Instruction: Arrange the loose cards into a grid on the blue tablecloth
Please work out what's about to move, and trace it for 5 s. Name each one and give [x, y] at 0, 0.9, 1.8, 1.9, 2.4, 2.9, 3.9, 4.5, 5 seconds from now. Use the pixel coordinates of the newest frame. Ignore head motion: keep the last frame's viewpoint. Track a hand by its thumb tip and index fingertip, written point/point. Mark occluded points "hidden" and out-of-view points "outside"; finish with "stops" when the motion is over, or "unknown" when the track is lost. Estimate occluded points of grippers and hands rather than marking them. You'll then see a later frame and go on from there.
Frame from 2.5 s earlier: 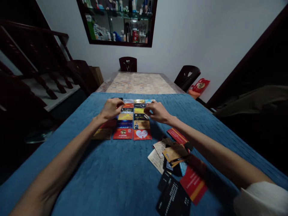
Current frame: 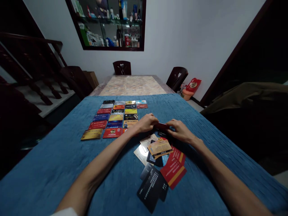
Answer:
red membership card: [162, 126] [163, 122] [165, 123] [164, 123] [161, 122] [161, 123] [160, 120] [157, 121] [142, 128]
left hand: [153, 124]/[158, 127] [152, 124]/[156, 125] [159, 122]/[163, 122] [156, 122]/[162, 120] [152, 123]/[159, 118] [152, 122]/[158, 120] [152, 118]/[156, 116] [149, 124]/[154, 115] [132, 130]/[139, 122]
right hand: [167, 130]/[163, 130] [169, 124]/[166, 123] [166, 122]/[164, 121] [167, 123]/[164, 121] [169, 123]/[165, 120] [168, 123]/[164, 120] [166, 123]/[164, 116] [162, 127]/[163, 117] [148, 132]/[147, 123]

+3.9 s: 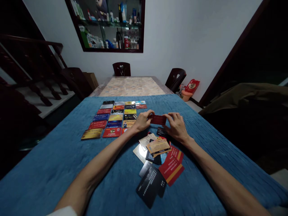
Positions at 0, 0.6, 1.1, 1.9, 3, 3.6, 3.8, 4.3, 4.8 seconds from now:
red membership card: [158, 119] [156, 121] [141, 127] [105, 124] [97, 127] stops
left hand: [151, 118]/[155, 116] [148, 124]/[152, 115] [131, 130]/[138, 122] [98, 128]/[103, 119] [93, 130]/[96, 126] [93, 130]/[96, 127] [92, 130]/[96, 127] [92, 129]/[96, 127] [90, 129]/[94, 124]
right hand: [164, 123]/[163, 116] [161, 126]/[161, 117] [147, 132]/[146, 123] [112, 128]/[111, 119] [103, 128]/[105, 126] stops

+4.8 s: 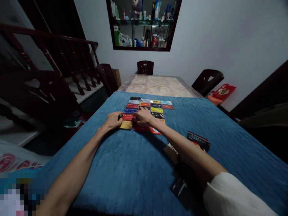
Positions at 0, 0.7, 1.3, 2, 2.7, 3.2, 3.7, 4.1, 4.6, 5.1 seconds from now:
black membership card: [198, 139] [198, 139] [198, 139] [198, 136] [197, 135] [196, 127] [196, 125] [201, 127] [196, 124] [196, 123]
left hand: [121, 118]/[124, 115] [137, 118]/[139, 119] [170, 128]/[171, 130] [188, 137]/[193, 136] [187, 129]/[190, 132] [183, 123]/[186, 126] [182, 125]/[184, 128] [194, 124]/[198, 122] [187, 121]/[191, 121] [186, 120]/[188, 120]
right hand: [134, 120]/[135, 119] [170, 123]/[168, 124] [196, 129]/[193, 130] [201, 142]/[195, 136] [204, 139]/[197, 135] [203, 131]/[199, 130] [205, 125]/[202, 125] [205, 125]/[200, 124] [198, 127]/[198, 121] [194, 128]/[196, 120]

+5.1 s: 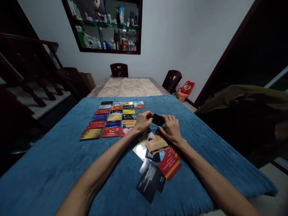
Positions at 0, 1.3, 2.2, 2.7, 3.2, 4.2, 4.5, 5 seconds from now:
black membership card: [158, 120] [156, 119] [134, 112] [112, 104] [106, 102] [108, 105] stops
left hand: [151, 119]/[153, 118] [148, 122]/[153, 113] [127, 117]/[132, 108] [106, 108]/[110, 102] [101, 105]/[104, 102] [102, 107]/[104, 107] [101, 107]/[104, 107] [101, 104]/[104, 102]
right hand: [159, 125]/[160, 117] [161, 124]/[161, 114] [139, 117]/[136, 108] [119, 107]/[115, 102] [112, 104]/[108, 101] [113, 106]/[110, 105] stops

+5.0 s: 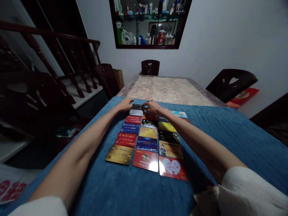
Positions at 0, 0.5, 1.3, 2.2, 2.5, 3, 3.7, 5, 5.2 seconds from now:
tan-gold VIP card: outside outside outside outside outside outside outside [257, 194] [254, 190]
left hand: [131, 106]/[134, 103] [145, 111]/[146, 114] [201, 151]/[204, 154] [220, 184]/[231, 186] [241, 201]/[238, 190] outside/[245, 211] outside/[245, 209] [240, 189]/[229, 189] [235, 180]/[225, 182]
right hand: [145, 109]/[142, 107] [155, 115]/[153, 115] [215, 151]/[206, 150] [256, 196]/[245, 187] [251, 206]/[241, 186] [257, 203]/[246, 190] outside/[244, 207] [255, 193]/[238, 185] [254, 188]/[237, 174]

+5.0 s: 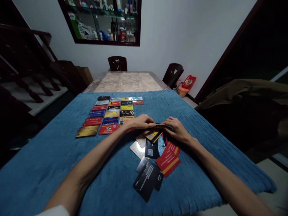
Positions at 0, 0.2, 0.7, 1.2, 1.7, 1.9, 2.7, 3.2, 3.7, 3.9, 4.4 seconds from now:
tan-gold VIP card: [158, 125] [158, 124] [157, 122] [158, 121] [157, 119] [155, 118] [132, 114] [127, 119] [126, 121] stops
left hand: [154, 126]/[153, 130] [154, 123]/[152, 128] [147, 124]/[151, 126] [147, 122]/[152, 123] [146, 119]/[154, 117] [146, 118]/[153, 113] [126, 119]/[131, 109] [121, 122]/[126, 115] [121, 124]/[124, 121] stops
right hand: [163, 127]/[159, 127] [164, 125]/[159, 122] [164, 125]/[158, 119] [163, 124]/[159, 118] [162, 123]/[161, 114] [161, 122]/[159, 113] [139, 119]/[135, 109] [133, 122]/[130, 114] [133, 124]/[131, 120] stops

